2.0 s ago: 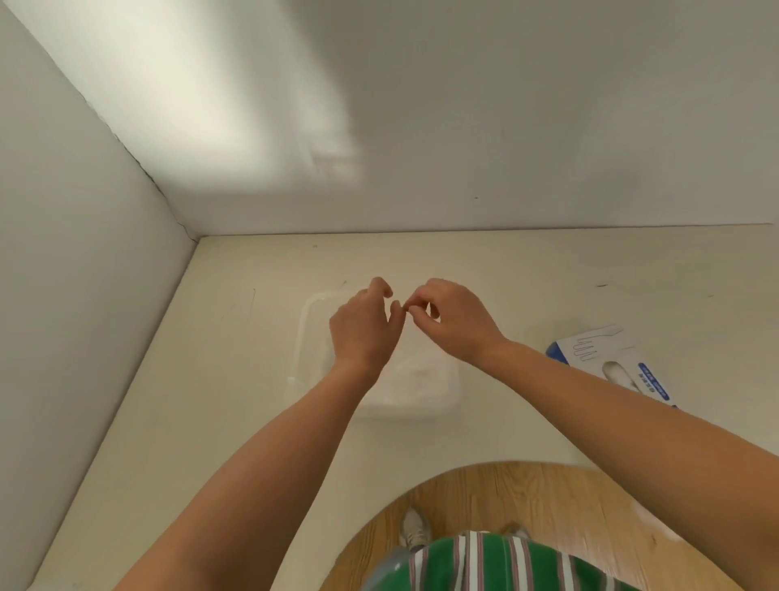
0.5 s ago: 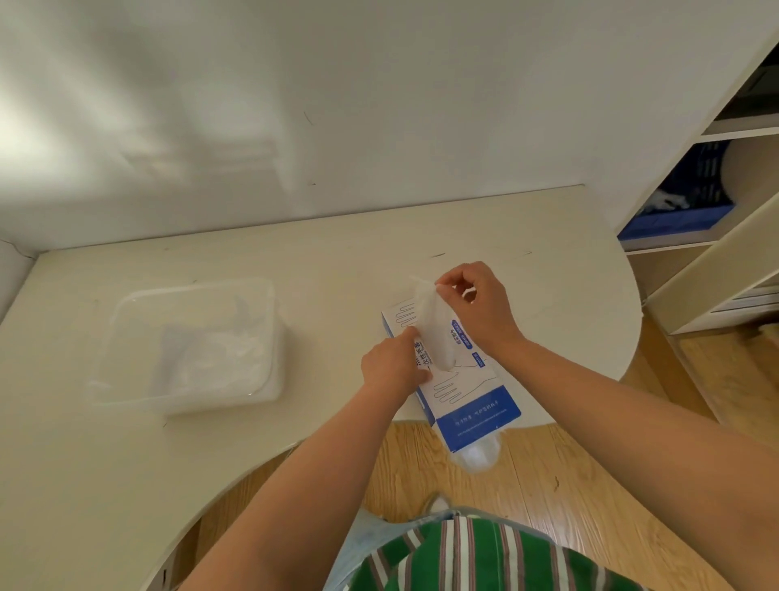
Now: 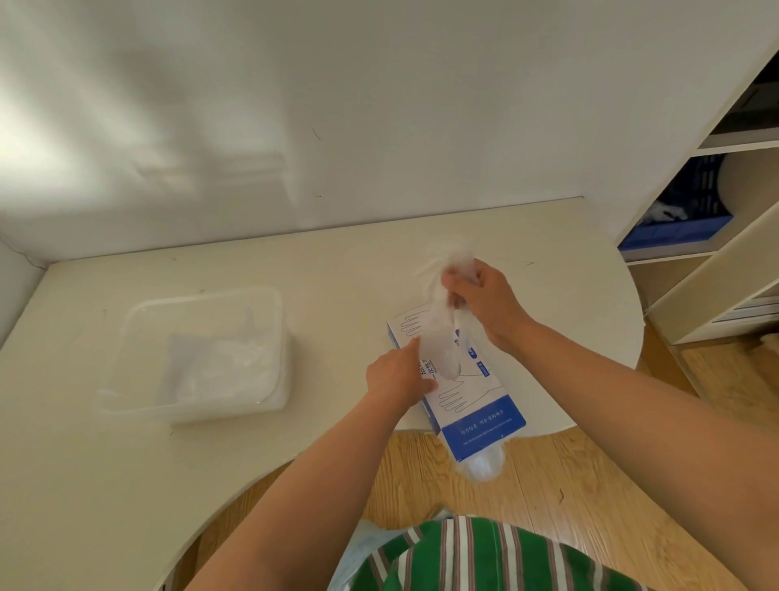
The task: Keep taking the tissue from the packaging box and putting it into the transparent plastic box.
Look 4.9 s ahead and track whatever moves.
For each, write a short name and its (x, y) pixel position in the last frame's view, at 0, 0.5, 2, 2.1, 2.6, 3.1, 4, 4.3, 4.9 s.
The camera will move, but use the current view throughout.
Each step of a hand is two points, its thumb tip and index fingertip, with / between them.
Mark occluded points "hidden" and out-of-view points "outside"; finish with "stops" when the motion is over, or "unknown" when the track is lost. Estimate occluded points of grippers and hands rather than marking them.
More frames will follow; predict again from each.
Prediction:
thin translucent plastic glove: (443, 305) (401, 321) (209, 361) (212, 366) (228, 368) hidden hidden hidden hidden
thin translucent plastic glove: hidden hidden hidden hidden hidden hidden (442, 349) (441, 322) (441, 325)
left hand: (434, 376)/(418, 338) (352, 261)/(375, 288) (175, 340)/(176, 340) (176, 350)/(178, 337) (212, 397)/(205, 342) (191, 357)/(196, 346) (422, 361)/(419, 333) (426, 367)/(419, 330) (379, 275)/(407, 303)
right hand: (443, 280)/(445, 282) (404, 330)/(401, 319) (218, 375)/(212, 342) (229, 388)/(221, 343) (237, 394)/(232, 335) (222, 369)/(231, 337) (435, 343)/(456, 347) (451, 290)/(450, 301) (429, 294)/(434, 281)

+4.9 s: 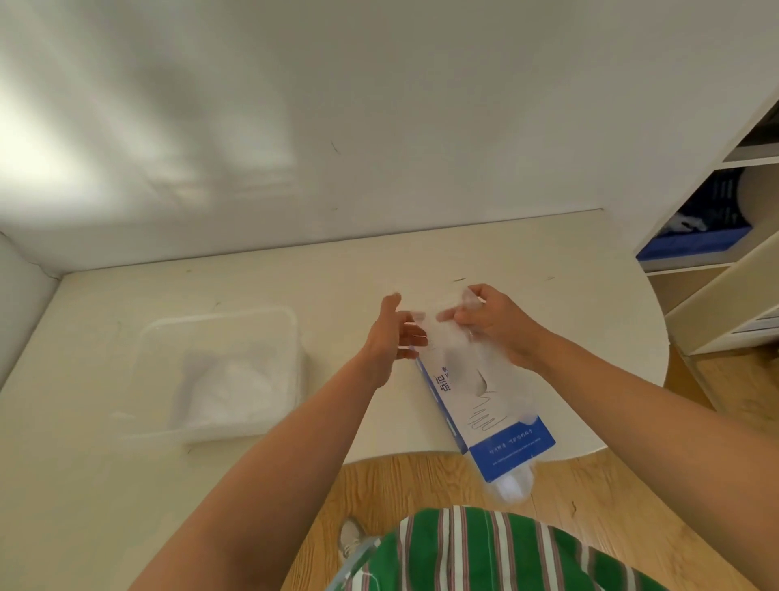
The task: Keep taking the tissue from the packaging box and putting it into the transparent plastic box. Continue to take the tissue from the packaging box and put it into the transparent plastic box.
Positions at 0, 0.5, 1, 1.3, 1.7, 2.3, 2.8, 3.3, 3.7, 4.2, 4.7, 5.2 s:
thin translucent plastic glove: (465, 347) (383, 334) (270, 338) (228, 371) (220, 386) (244, 389) (244, 386) hidden hidden hidden hidden hidden
thin translucent plastic glove: hidden hidden hidden hidden hidden hidden hidden hidden hidden (462, 368) (496, 344) (432, 354)
left hand: (402, 295)/(429, 324) (365, 306)/(373, 300) (213, 309)/(235, 327) (205, 350)/(208, 356) (183, 364)/(189, 367) (236, 410)/(230, 364) (232, 403)/(222, 364) (323, 315)/(328, 318) (439, 387)/(436, 362) (456, 400)/(444, 358) (451, 390)/(446, 362) (415, 337)/(410, 333)
right hand: (454, 316)/(458, 302) (383, 304)/(382, 326) (283, 306)/(289, 299) (226, 348)/(230, 327) (231, 402)/(228, 366) (249, 422)/(248, 356) (245, 420)/(255, 366) (353, 326)/(348, 328) (471, 378)/(464, 358) (458, 355)/(462, 356) (487, 286)/(485, 289) (415, 318)/(417, 294)

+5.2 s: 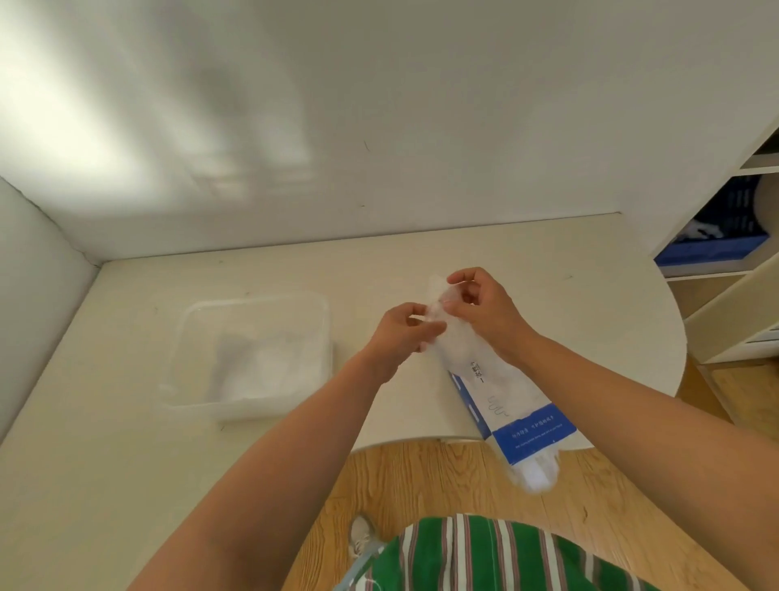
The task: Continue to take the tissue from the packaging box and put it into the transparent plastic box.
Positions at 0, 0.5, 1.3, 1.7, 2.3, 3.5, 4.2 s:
thin translucent plastic glove: (460, 339) (378, 323) (281, 357) (268, 348) (265, 369) hidden hidden
left hand: (445, 323)/(438, 319) (351, 320)/(373, 277) (254, 315)/(260, 331) (220, 321)/(230, 328) (219, 353)/(221, 333) (258, 319)/(265, 321) (472, 375)/(471, 349)
right hand: (445, 305)/(447, 282) (377, 279)/(366, 330) (271, 348)/(274, 331) (286, 325)/(298, 302) (267, 395)/(266, 344) (279, 316)/(277, 320) (478, 350)/(474, 347)

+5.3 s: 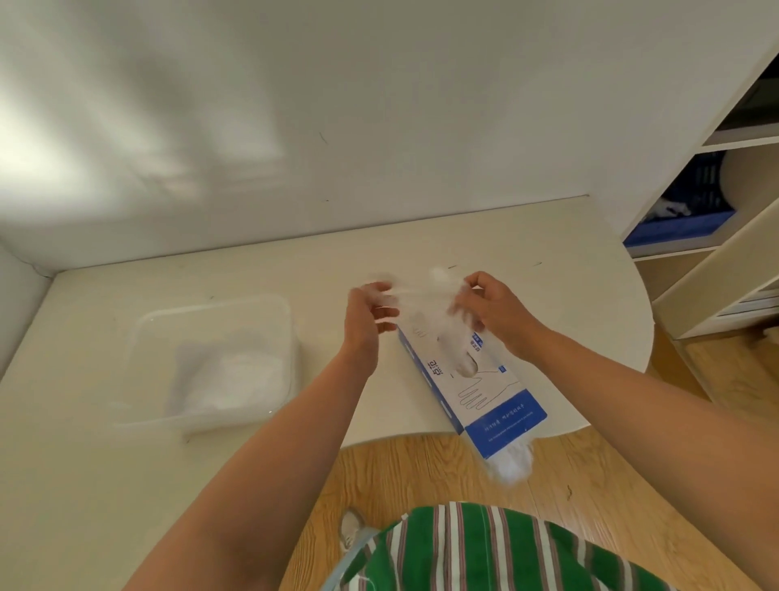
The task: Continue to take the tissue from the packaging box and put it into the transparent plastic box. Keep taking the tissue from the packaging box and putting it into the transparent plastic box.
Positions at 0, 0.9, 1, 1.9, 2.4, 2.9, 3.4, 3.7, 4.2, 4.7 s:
thin translucent plastic glove: (436, 314) (334, 333) (323, 332) (223, 374) (241, 379) (240, 377) hidden hidden hidden hidden
thin translucent plastic glove: hidden hidden hidden hidden hidden hidden hidden hidden (457, 356) (482, 323)
left hand: (373, 296)/(394, 291) (311, 317)/(328, 290) (297, 324)/(312, 293) (182, 339)/(187, 351) (204, 349)/(207, 338) (239, 389)/(228, 351) (216, 308)/(221, 309) (362, 312)/(365, 307) (450, 372)/(439, 335) (451, 376)/(437, 335)
right hand: (457, 292)/(461, 295) (339, 285)/(344, 316) (328, 298)/(331, 305) (202, 353)/(193, 334) (244, 404)/(230, 347) (237, 400)/(241, 351) (256, 308)/(249, 307) (419, 325)/(410, 325) (456, 358)/(454, 350) (487, 272)/(485, 279)

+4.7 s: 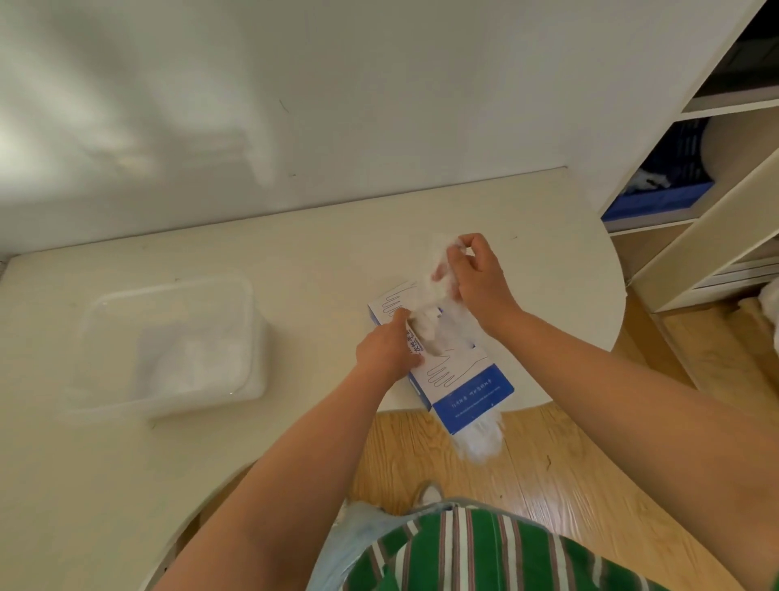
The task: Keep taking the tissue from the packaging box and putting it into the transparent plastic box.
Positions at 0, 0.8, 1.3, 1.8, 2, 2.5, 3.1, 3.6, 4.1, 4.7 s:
thin translucent plastic glove: (448, 299) (351, 304) (203, 319) (190, 360) (190, 359) (209, 359) hidden hidden hidden hidden
thin translucent plastic glove: hidden hidden hidden hidden hidden hidden hidden hidden (421, 332) (438, 300)
left hand: (421, 354)/(408, 313) (327, 282)/(323, 286) (151, 286)/(180, 307) (141, 331)/(147, 334) (138, 346)/(143, 339) (204, 386)/(194, 336) (168, 316)/(177, 314) (379, 313)/(381, 316) (415, 341)/(403, 332) (418, 339)/(401, 333)
right hand: (453, 246)/(450, 254) (349, 274)/(367, 297) (232, 288)/(222, 277) (155, 321)/(143, 315) (205, 378)/(200, 329) (225, 375)/(212, 327) (190, 316)/(187, 304) (417, 308)/(410, 312) (425, 327)/(426, 332) (468, 240)/(462, 247)

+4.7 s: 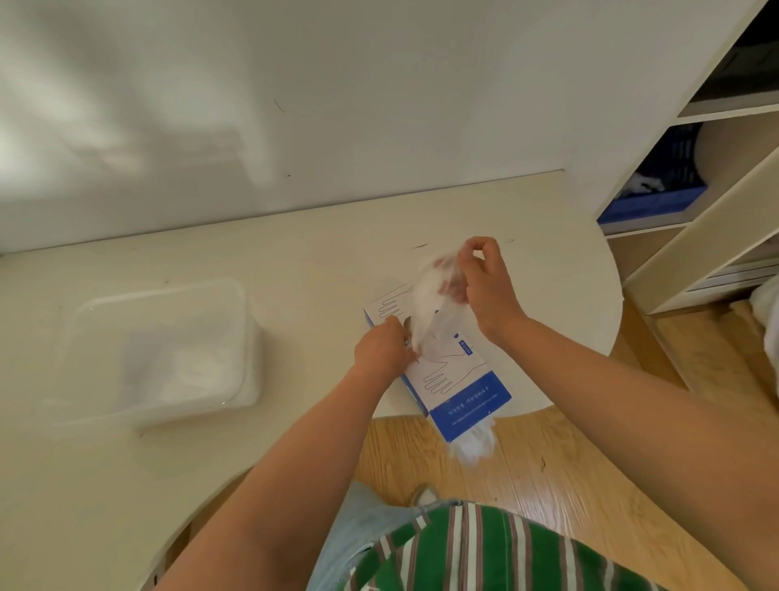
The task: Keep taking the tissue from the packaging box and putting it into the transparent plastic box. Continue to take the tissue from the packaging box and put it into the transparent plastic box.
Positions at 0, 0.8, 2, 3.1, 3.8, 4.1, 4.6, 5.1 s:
thin translucent plastic glove: (436, 305) (362, 331) (163, 370) (198, 364) hidden hidden hidden hidden
thin translucent plastic glove: hidden hidden hidden hidden hidden (420, 335) (422, 308) (427, 308)
left hand: (415, 344)/(397, 338) (344, 297)/(353, 297) (112, 338)/(121, 344) (182, 382)/(180, 336) (378, 328)/(379, 327) (415, 345)/(402, 335) (416, 351)/(400, 335) (367, 268)/(398, 304)
right hand: (467, 244)/(461, 251) (354, 299)/(365, 265) (159, 362)/(153, 333) (220, 372)/(214, 342) (419, 321)/(415, 324) (425, 335)/(417, 323) (434, 254)/(433, 260) (438, 278)/(428, 261)

